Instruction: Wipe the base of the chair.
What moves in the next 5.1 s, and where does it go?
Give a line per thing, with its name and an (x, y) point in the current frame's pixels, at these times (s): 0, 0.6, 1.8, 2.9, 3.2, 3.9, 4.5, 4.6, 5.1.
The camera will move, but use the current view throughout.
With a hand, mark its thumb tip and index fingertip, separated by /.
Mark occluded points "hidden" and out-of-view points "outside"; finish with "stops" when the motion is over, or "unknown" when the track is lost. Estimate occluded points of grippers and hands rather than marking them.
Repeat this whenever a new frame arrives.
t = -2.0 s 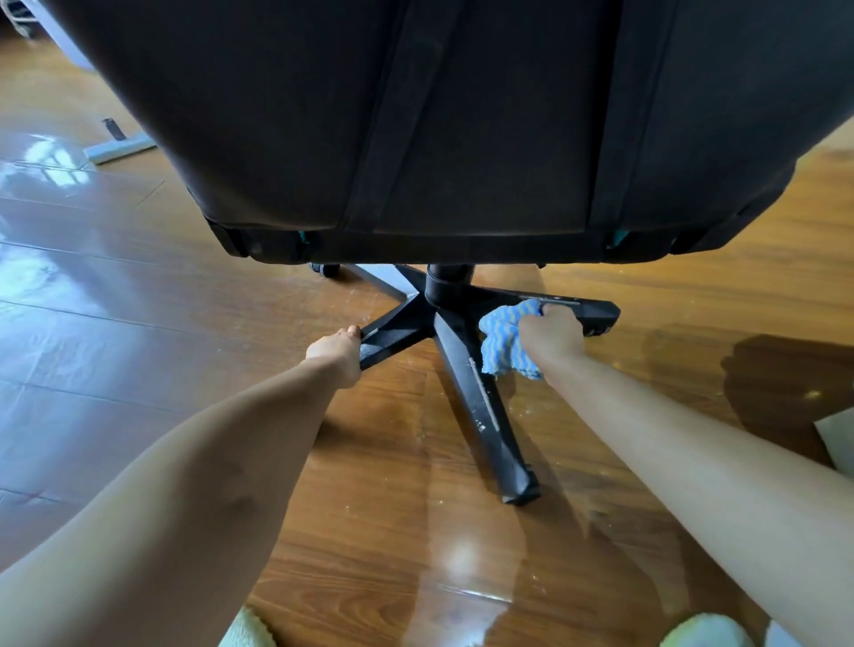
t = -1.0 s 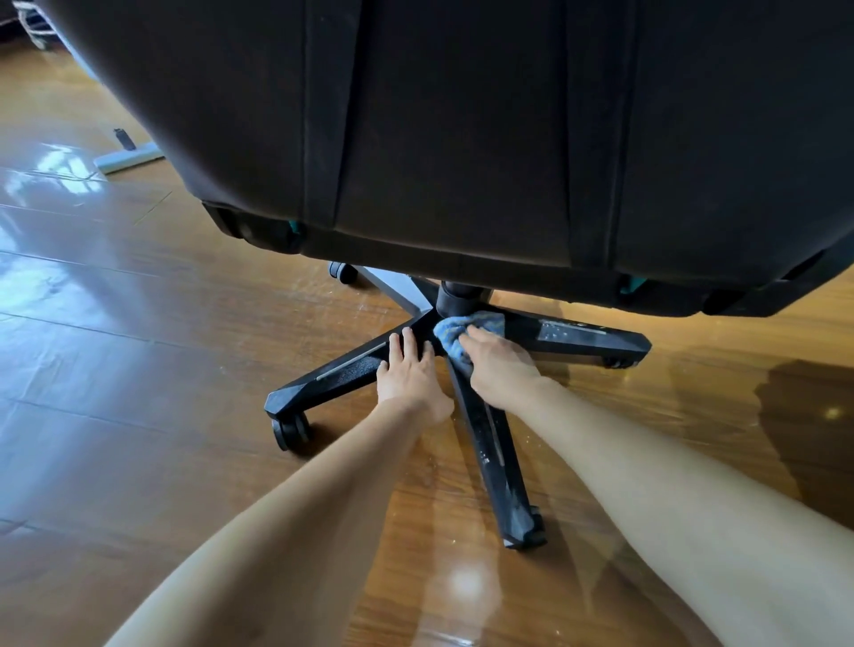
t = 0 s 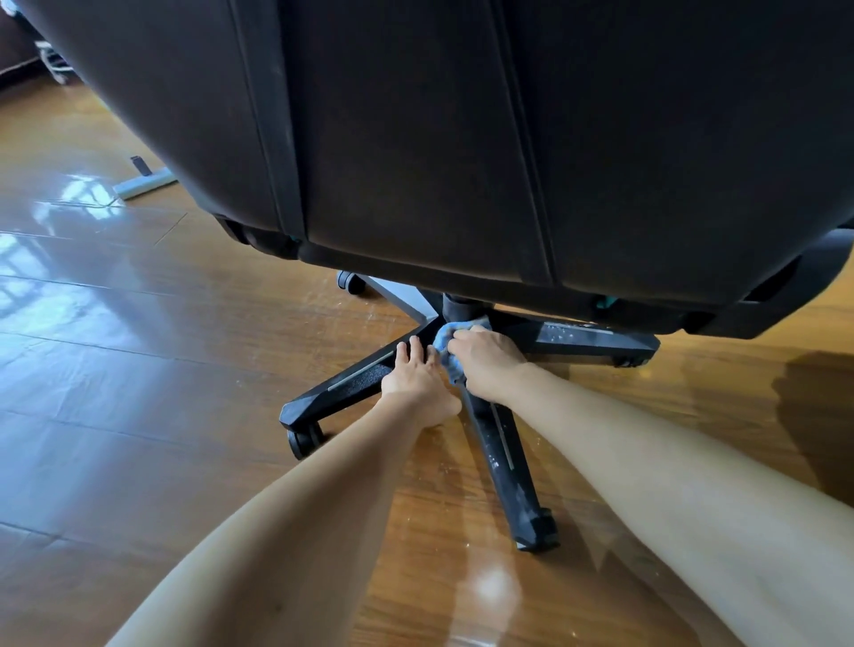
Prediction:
blue and white cleaning cloth: (456, 343) (461, 347) (470, 389) (481, 421) (485, 487) (453, 386) (443, 374) (440, 369) (446, 373)
left hand: (442, 398)/(428, 344) (432, 405)/(428, 342) (436, 451)/(441, 404) (441, 453)/(456, 423) (440, 453)/(453, 418) (445, 438)/(442, 411) (425, 439)/(431, 432) (432, 431)/(438, 425) (428, 436)/(435, 433)
right hand: (471, 367)/(455, 342) (486, 368)/(459, 351) (485, 418)/(471, 399) (485, 456)/(466, 433) (507, 504)/(508, 499) (460, 417)/(464, 413) (453, 403)/(459, 394) (444, 395)/(450, 380) (449, 406)/(453, 390)

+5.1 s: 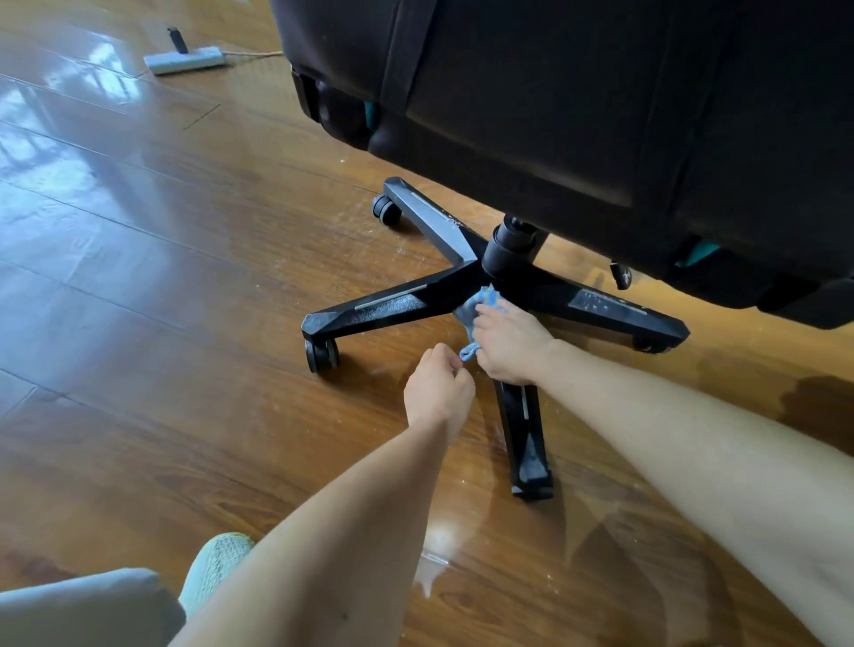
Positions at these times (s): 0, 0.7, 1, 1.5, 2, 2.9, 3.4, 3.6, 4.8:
blue and white cleaning cloth: (480, 316) (496, 413) (501, 419) (515, 438) (521, 413) (538, 407) (532, 342) (528, 326) (530, 297)
left hand: (453, 372)/(460, 370) (448, 390)/(459, 381) (467, 387)/(476, 385) (474, 374)/(476, 375) (470, 355)/(469, 365) (506, 357)/(488, 353) (502, 356)/(482, 331) stops
right hand: (478, 348)/(481, 336) (514, 448)/(510, 441) (521, 445)/(503, 431) (568, 467)/(531, 449) (543, 479)/(524, 439) (555, 453)/(541, 424) (538, 367)/(525, 365) (543, 349)/(527, 330) (538, 312)/(529, 310)

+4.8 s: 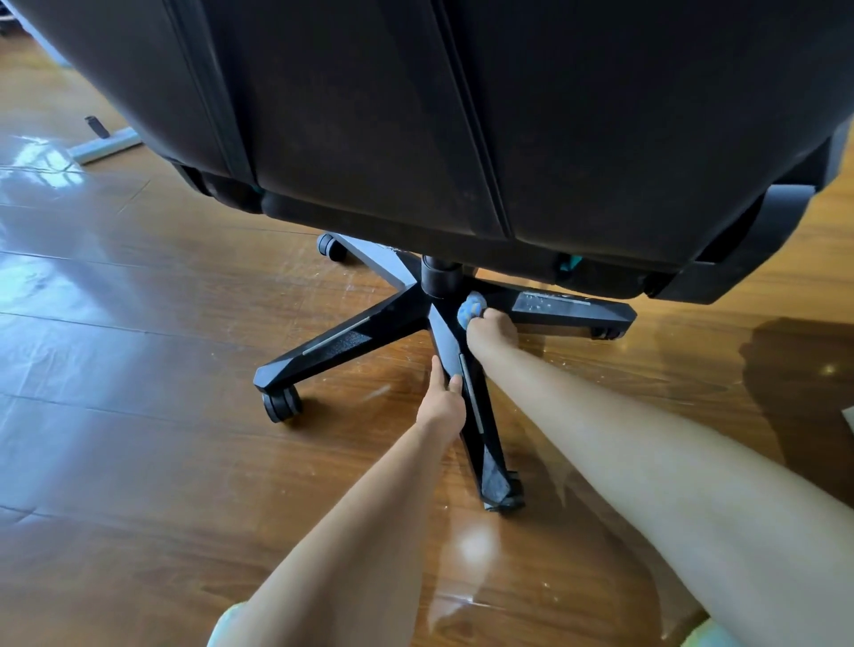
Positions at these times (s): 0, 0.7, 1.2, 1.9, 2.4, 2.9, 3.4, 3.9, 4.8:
blue and white cleaning cloth: (471, 311) (512, 363) (502, 333) (489, 295) (439, 317) (432, 308) (435, 317) (439, 318) (427, 303)
black office chair with five-leg wheeled base: (442, 279) (441, 280) (436, 276) (431, 270) stops
left hand: (454, 377)/(432, 357) (487, 407)/(428, 360) unknown
right hand: (480, 324)/(474, 322) (497, 327)/(507, 343) unknown

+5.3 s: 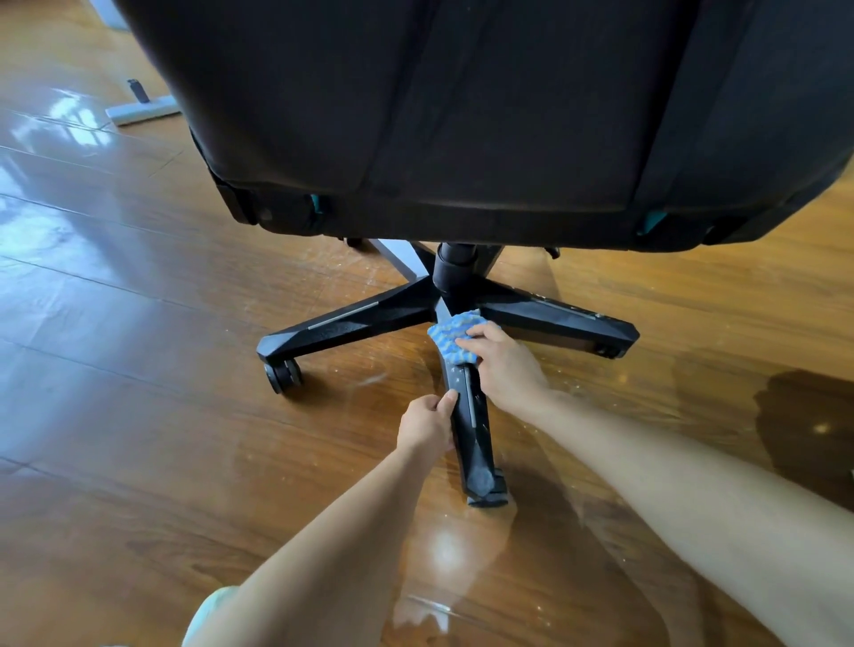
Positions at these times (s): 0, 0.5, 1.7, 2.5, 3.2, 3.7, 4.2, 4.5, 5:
blue and white cleaning cloth: (456, 337) (462, 330) (470, 346) (474, 413) (475, 413) (479, 448) (473, 422) (467, 415) (462, 426)
left hand: (451, 390)/(448, 418) (450, 388)/(447, 414) (452, 392)/(446, 395) (448, 406)/(455, 414) (451, 411)/(459, 414) (449, 405)/(455, 409) (437, 417)/(453, 416) (431, 406)/(456, 411) (420, 405)/(444, 416)
right hand: (488, 357)/(460, 339) (491, 348)/(467, 330) (494, 377)/(475, 348) (505, 455)/(480, 412) (502, 455)/(476, 411) (520, 526)/(487, 470) (510, 477)/(475, 431) (481, 460)/(459, 422) (492, 461)/(471, 441)

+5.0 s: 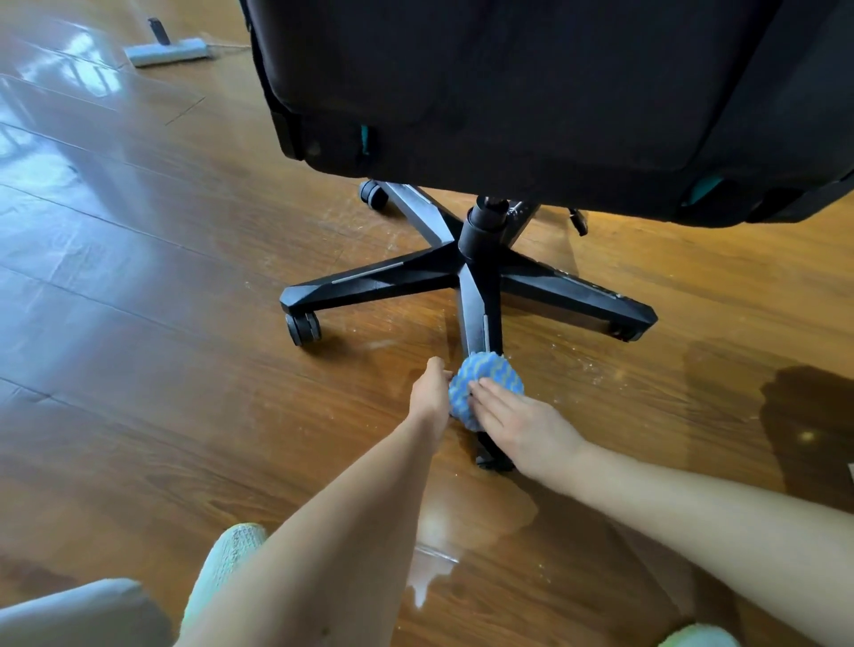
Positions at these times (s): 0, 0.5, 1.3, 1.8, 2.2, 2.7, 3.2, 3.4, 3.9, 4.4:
blue and white cleaning cloth: (482, 387) (473, 324) (458, 315) (464, 316) (456, 290) (452, 285) (449, 292) (450, 320) (461, 357) (476, 363)
left hand: (440, 366)/(463, 378) (444, 351)/(449, 365) (430, 349)/(440, 357) (425, 363)/(434, 361) (424, 371)/(427, 364) (428, 365)/(428, 356) (422, 371)/(421, 367) (421, 367)/(421, 360) (421, 372)/(432, 365) (430, 376)/(440, 373)
right hand: (511, 422)/(489, 403) (502, 367)/(475, 348) (463, 341)/(460, 342) (460, 348)/(461, 349) (447, 322)/(447, 315) (451, 311)/(449, 304) (448, 311)/(450, 309) (458, 343)/(458, 342) (476, 393)/(469, 390) (494, 392)/(483, 389)

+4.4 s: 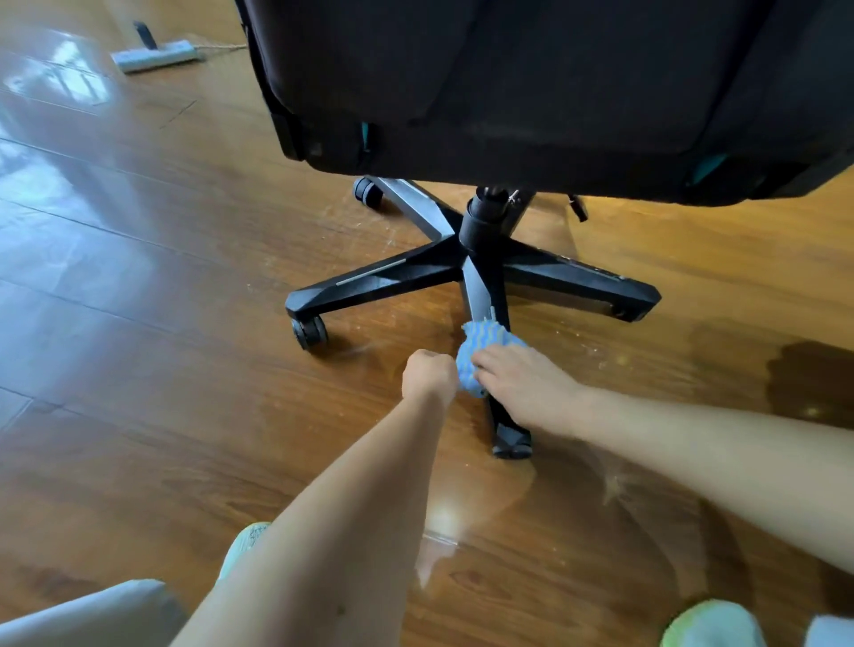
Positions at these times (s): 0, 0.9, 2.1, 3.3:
blue and white cleaning cloth: (484, 354) (502, 403) (502, 282) (520, 337)
left hand: (440, 369)/(449, 365) (462, 354)/(466, 366) (498, 334)/(483, 342) (461, 360)/(441, 336)
right hand: (504, 382)/(493, 380) (548, 429)/(515, 415) (509, 306)/(504, 290) (527, 309)/(521, 317)

